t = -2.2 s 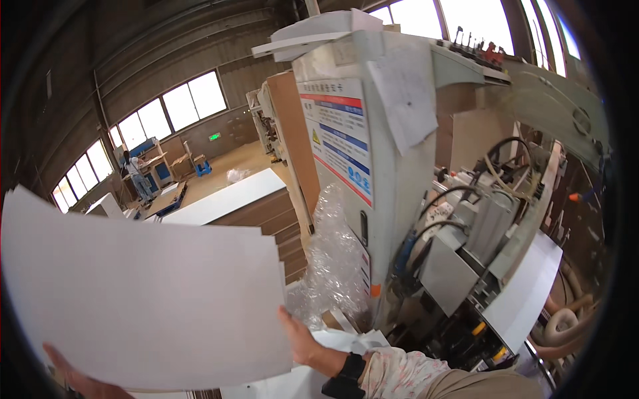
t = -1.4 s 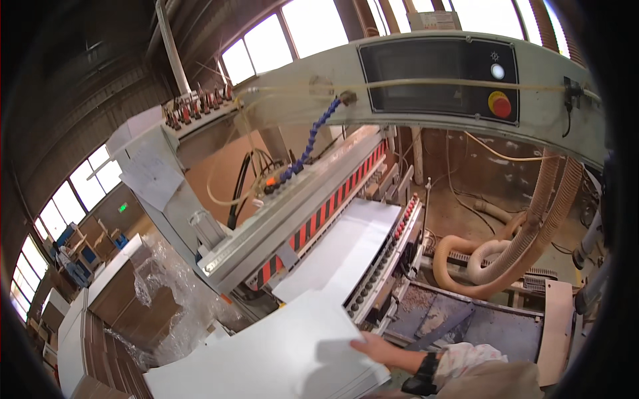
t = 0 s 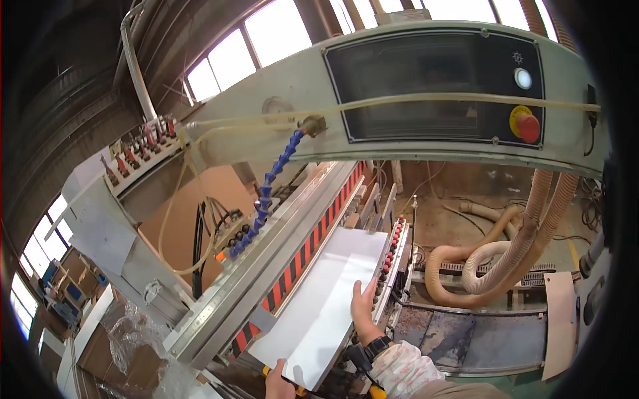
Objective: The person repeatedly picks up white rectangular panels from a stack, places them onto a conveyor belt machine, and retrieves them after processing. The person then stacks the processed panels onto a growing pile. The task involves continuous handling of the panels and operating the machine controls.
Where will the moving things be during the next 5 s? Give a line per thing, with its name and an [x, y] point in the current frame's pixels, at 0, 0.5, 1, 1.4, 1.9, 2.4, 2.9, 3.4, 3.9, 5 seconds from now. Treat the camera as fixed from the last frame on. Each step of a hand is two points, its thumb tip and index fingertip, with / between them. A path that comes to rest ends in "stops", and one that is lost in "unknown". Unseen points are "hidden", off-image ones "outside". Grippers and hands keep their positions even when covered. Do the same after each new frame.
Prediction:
white rectangular panel: [319, 304] [323, 315] [324, 312] [328, 312] [334, 310] [327, 303] [329, 296] [332, 294] [330, 294] [308, 279]
left hand: [282, 363]/[290, 359] [288, 372]/[290, 379] [295, 364]/[302, 364] [301, 364]/[307, 361] outside [301, 393]/[303, 385] [326, 372]/[323, 353] [328, 366]/[322, 348] [345, 322]/[335, 313] [324, 300]/[327, 277]
right hand: [357, 283]/[375, 278] [368, 310]/[368, 299] [381, 291]/[369, 286] [384, 289]/[375, 285] [374, 303]/[379, 296] [347, 307]/[364, 296] [342, 310]/[360, 298] [340, 309]/[360, 298] [365, 335]/[362, 332] [348, 294]/[343, 293]

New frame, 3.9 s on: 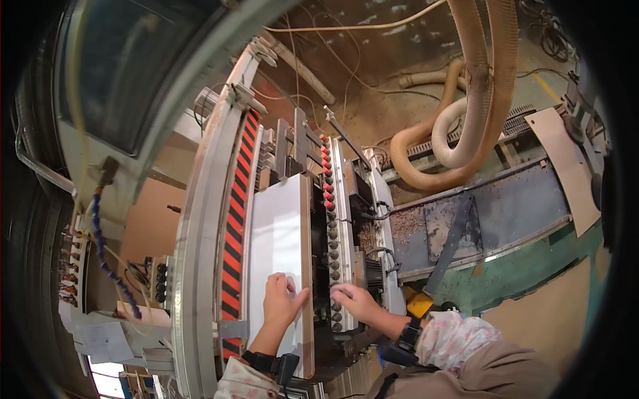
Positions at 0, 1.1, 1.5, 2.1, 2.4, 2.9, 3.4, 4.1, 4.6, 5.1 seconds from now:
white rectangular panel: [278, 269] [245, 270] [274, 266] [261, 328] stops
white rectangular panel: hidden [279, 271] [356, 263] [399, 258] [314, 341] outside outside outside stops
clear plastic wrap: [220, 398] [220, 398] [220, 398] [220, 398] [220, 398] [220, 398] [220, 398] [220, 398] [220, 379] [212, 394]
left hand: [305, 292]/[288, 290] [259, 290]/[249, 267] [294, 289]/[286, 264] [311, 365]/[314, 353] outside outside outside outside outside outside
right hand: [336, 294]/[335, 288] [293, 261]/[293, 258] [387, 273]/[382, 265] [471, 250]/[462, 238] [398, 291]/[388, 275] [311, 385]/[309, 374] [289, 382]/[293, 373] outside [164, 350]/[163, 342] [158, 364]/[163, 361]

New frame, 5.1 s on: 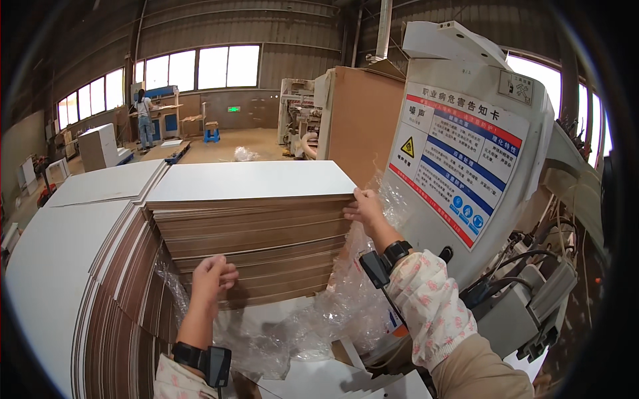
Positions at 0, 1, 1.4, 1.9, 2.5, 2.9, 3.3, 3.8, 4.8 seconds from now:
white rectangular panel: [255, 181] [363, 304] outside [529, 387] [537, 346] [541, 347] [542, 349] [532, 349] [554, 345]
left hand: [221, 257]/[224, 260] [144, 282]/[170, 262] unknown
right hand: [356, 188]/[353, 194] [495, 386]/[486, 354] unknown

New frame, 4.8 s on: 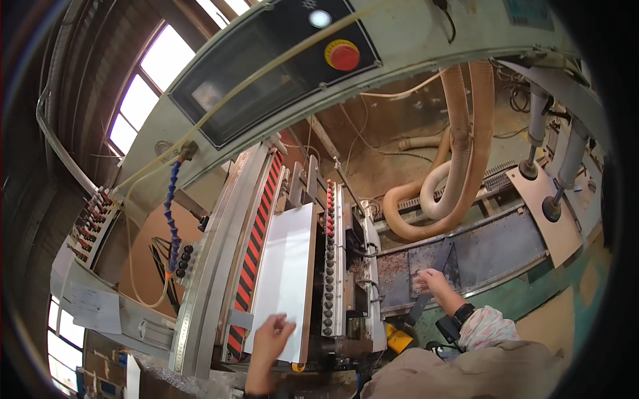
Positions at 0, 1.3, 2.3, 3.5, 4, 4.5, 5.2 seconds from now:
white rectangular panel: [277, 301] [277, 301] [394, 266] outside outside outside outside
white rectangular panel: [283, 279] [270, 264] [287, 271] [300, 246] stops
left hand: [293, 325]/[284, 318] [276, 284]/[268, 273] [310, 291]/[299, 290] outside outside outside outside
right hand: [420, 272]/[417, 275] [348, 308]/[346, 309] [431, 273]/[426, 262] [279, 387]/[268, 375] outside/[264, 394] outside [144, 363]/[148, 356]

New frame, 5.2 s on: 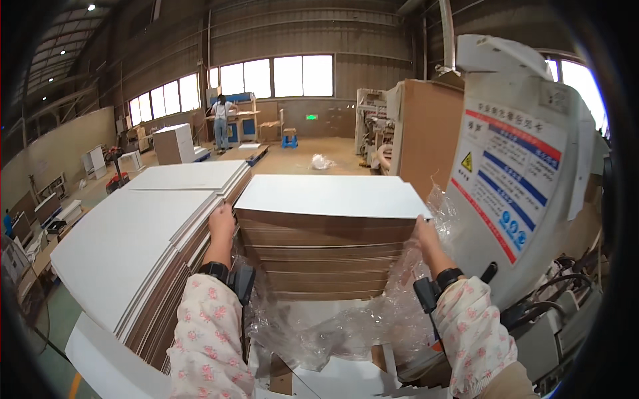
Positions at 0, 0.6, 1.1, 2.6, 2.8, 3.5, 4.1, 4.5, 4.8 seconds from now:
white rectangular panel: [329, 196] [324, 196] [332, 208] hidden hidden hidden hidden hidden hidden
left hand: [227, 204]/[231, 211] [239, 205]/[230, 210] [241, 221]/[246, 223] unknown
right hand: [419, 216]/[423, 217] [419, 204]/[423, 203] [437, 213]/[433, 214] unknown

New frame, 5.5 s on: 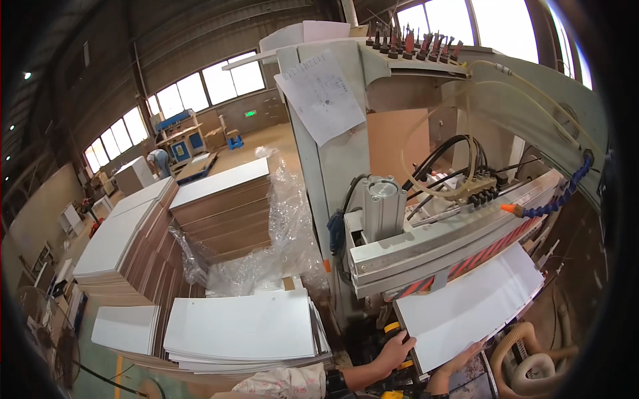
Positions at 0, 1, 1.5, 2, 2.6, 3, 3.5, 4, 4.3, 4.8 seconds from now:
white rectangular panel: [469, 304] [476, 299] [477, 296] [480, 295] [483, 297] [488, 288] [495, 286] [496, 282] [489, 290] [494, 278]
left hand: [414, 339]/[416, 335] [392, 347]/[397, 330] [404, 375]/[409, 369] [456, 339]/[466, 323] [458, 340]/[467, 325] [471, 328]/[486, 305] [485, 311]/[510, 289] [484, 308]/[506, 288] [481, 323]/[506, 307] [488, 306]/[507, 288]
right hand: [478, 343]/[483, 333] [465, 341]/[479, 336] [483, 350]/[488, 347] [490, 388]/[486, 385] [485, 391]/[479, 389] [473, 391]/[467, 388] [468, 352]/[461, 348] [495, 316]/[486, 310] [498, 309]/[485, 304] [494, 308]/[485, 305]

